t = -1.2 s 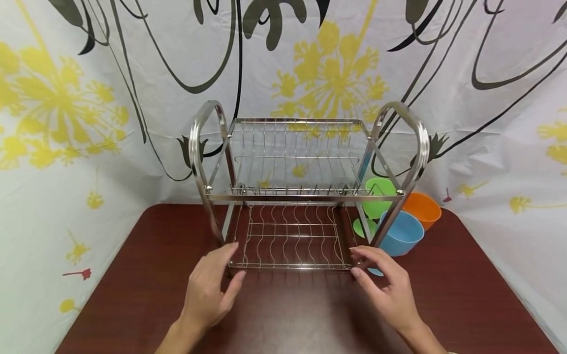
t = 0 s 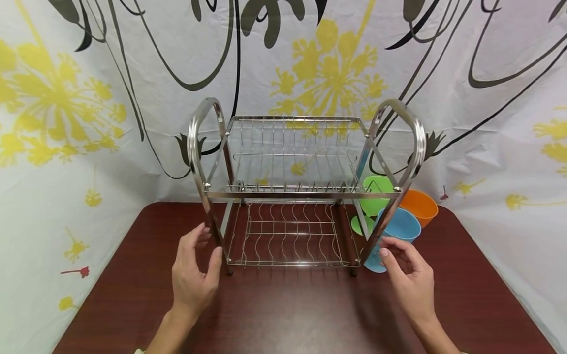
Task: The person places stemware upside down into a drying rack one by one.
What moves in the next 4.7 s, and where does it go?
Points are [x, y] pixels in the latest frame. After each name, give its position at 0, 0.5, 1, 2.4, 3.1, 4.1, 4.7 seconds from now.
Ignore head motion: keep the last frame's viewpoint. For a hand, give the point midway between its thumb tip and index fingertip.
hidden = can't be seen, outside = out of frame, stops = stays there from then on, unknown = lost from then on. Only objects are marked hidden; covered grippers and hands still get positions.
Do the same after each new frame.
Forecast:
blue plastic goblet: [394, 233] [394, 233] [394, 233] [394, 236] [398, 237] [402, 237] [405, 243]
left hand: [215, 237] [218, 231] [218, 225] [219, 217] stops
right hand: [390, 246] [402, 244] [412, 242] [405, 234] [408, 235] [419, 236] [421, 240]

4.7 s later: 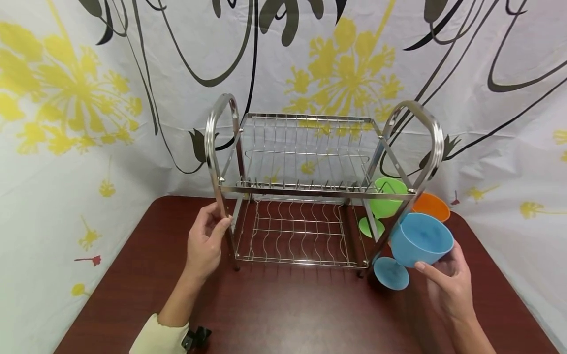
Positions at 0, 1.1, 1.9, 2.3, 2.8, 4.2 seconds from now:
blue plastic goblet: [416, 246] [406, 261] [385, 261] [377, 259] [363, 253] [347, 244]
right hand: [432, 244] [426, 258] [403, 258] [396, 255] [381, 250] [363, 243]

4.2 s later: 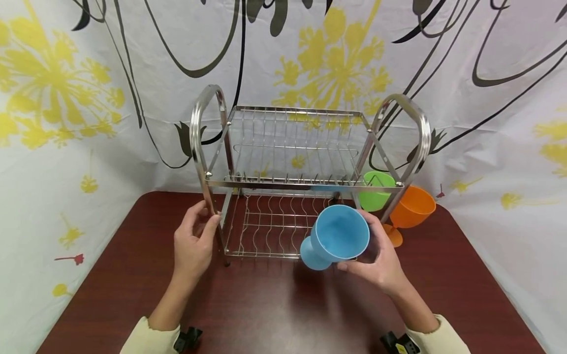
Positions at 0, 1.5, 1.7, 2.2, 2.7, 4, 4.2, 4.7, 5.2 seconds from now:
blue plastic goblet: [336, 238] [314, 243] [312, 243] [308, 243] [305, 242] [296, 244] [299, 242] [300, 244] [298, 248]
left hand: [221, 209] [212, 214] [218, 217] [240, 224] [258, 225] [284, 237] [288, 241] [290, 245] [293, 247]
right hand: [352, 236] [328, 247] [325, 248] [320, 251] [315, 256] [300, 269] [302, 266] [306, 257] [311, 253]

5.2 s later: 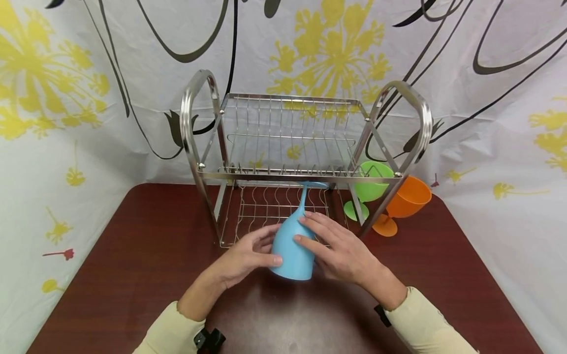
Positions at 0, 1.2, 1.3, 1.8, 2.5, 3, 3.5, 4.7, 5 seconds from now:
blue plastic goblet: [295, 241] [295, 238] [295, 238] [297, 238] [300, 239] [308, 235] [313, 240] [329, 223] [334, 213]
left hand: [290, 240] [293, 242] [293, 242] [295, 244] [298, 244] [286, 240] [270, 235] [227, 218] [219, 215]
right hand: [308, 246] [315, 238] [315, 238] [308, 242] [309, 240] [317, 237] [324, 243] [342, 224] [346, 213]

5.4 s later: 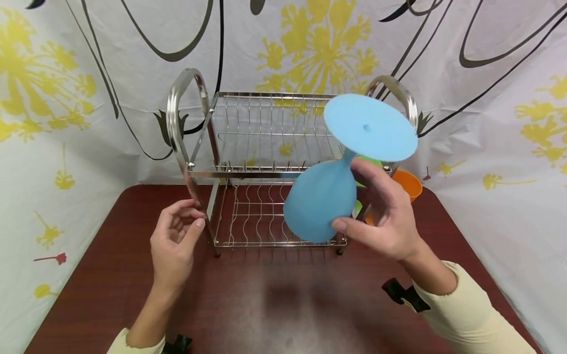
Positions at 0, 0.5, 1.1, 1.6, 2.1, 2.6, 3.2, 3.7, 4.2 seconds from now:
blue plastic goblet: [330, 187] [341, 160] [352, 115] [341, 109] [338, 111] [335, 117] [332, 121] stops
left hand: [202, 211] [197, 205] [207, 202] stops
right hand: [343, 190] [355, 161] [363, 117] [349, 104] [345, 103] [342, 109] [340, 111] [338, 114] [339, 117]

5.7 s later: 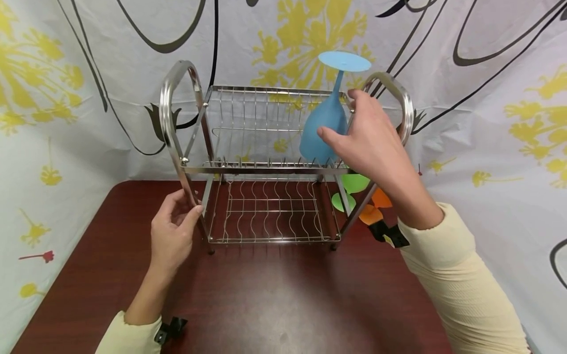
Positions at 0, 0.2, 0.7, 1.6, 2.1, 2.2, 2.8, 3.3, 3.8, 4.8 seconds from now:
right hand: [340, 107] [341, 109] [345, 115] [352, 137] [357, 148] [357, 151] [359, 167] [353, 185] [353, 190] [373, 193]

